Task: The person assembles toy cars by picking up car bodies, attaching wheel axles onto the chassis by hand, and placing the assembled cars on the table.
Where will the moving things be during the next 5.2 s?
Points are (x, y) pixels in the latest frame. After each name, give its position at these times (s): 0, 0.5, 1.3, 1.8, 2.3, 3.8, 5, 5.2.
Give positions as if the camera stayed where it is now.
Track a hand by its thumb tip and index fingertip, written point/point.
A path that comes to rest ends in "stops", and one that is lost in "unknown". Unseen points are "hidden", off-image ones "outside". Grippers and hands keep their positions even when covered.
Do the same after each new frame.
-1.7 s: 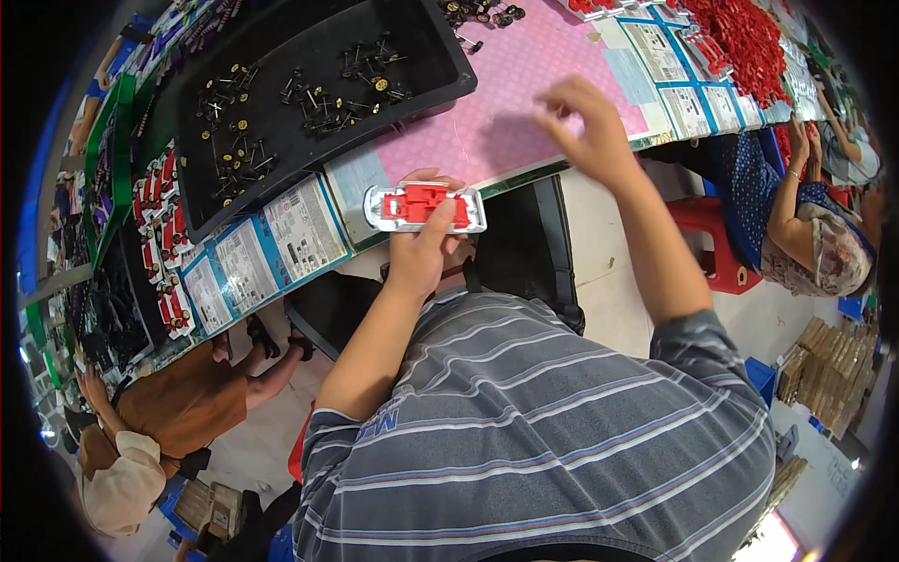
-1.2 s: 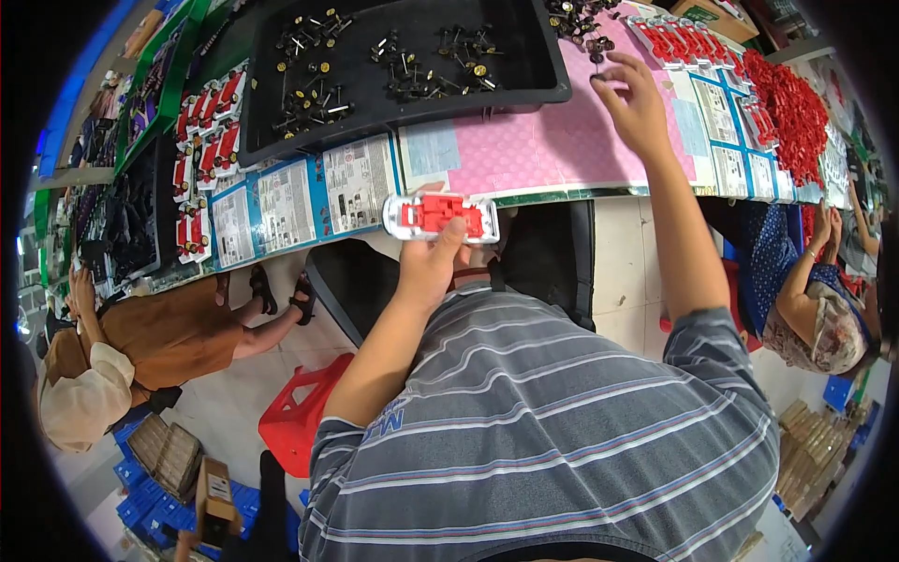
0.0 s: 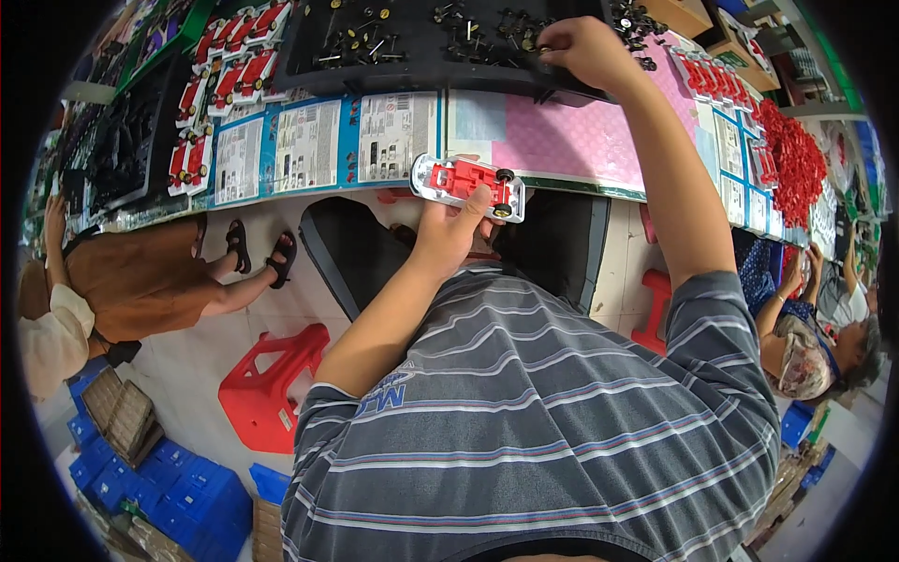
red and white toy car body: (468, 187) (466, 185) (463, 184) (454, 180) (458, 180) (183, 159) stops
axle with black wheels: (539, 52) (575, 42) (583, 43) (577, 40) (468, 151) hidden hidden hidden
left hand: (481, 186)/(482, 165) (485, 181)/(488, 166) (482, 180)/(487, 171) (472, 179)/(478, 166) (496, 195)/(489, 173) (205, 148)/(204, 153) (326, 195)/(300, 180) (439, 188)/(429, 173)
right hand: (547, 58)/(546, 43) (575, 46)/(577, 42) (577, 47)/(577, 39) (567, 49)/(583, 33) (474, 180)/(480, 133) (565, 143)/(564, 122) (718, 168)/(742, 150) (720, 167)/(742, 152)

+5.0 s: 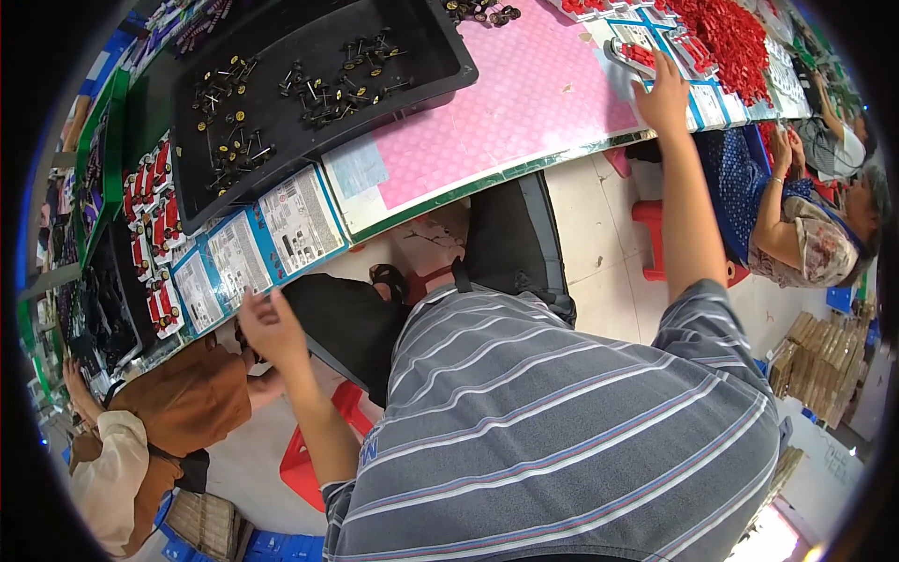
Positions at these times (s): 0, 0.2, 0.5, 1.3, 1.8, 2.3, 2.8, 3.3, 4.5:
red and white toy car body: (636, 59) (642, 62) (525, 150) (392, 221) (378, 243) (355, 248) (358, 237) (372, 241) (185, 305)
axle with black wheels: hidden hidden hidden (461, 166) (423, 227) (401, 228) (404, 220) hidden hidden
axle with black wheels: hidden hidden hidden hidden hidden (394, 72) (374, 204) (355, 244) hidden
left hand: (275, 293)/(252, 289) (355, 249)/(344, 238) (477, 222)/(457, 179) (410, 224)/(398, 190) (407, 241)/(400, 213) (387, 244)/(384, 220) (392, 234)/(393, 215) (411, 257)/(397, 231) (201, 297)/(182, 317)
right hand: (638, 82)/(653, 50) (643, 79)/(659, 52) (543, 187)/(539, 133) (469, 193)/(464, 135) (436, 254)/(407, 193) (418, 81)/(393, 70) (391, 230)/(374, 204) (358, 278)/(336, 229) (498, 103)/(496, 93)

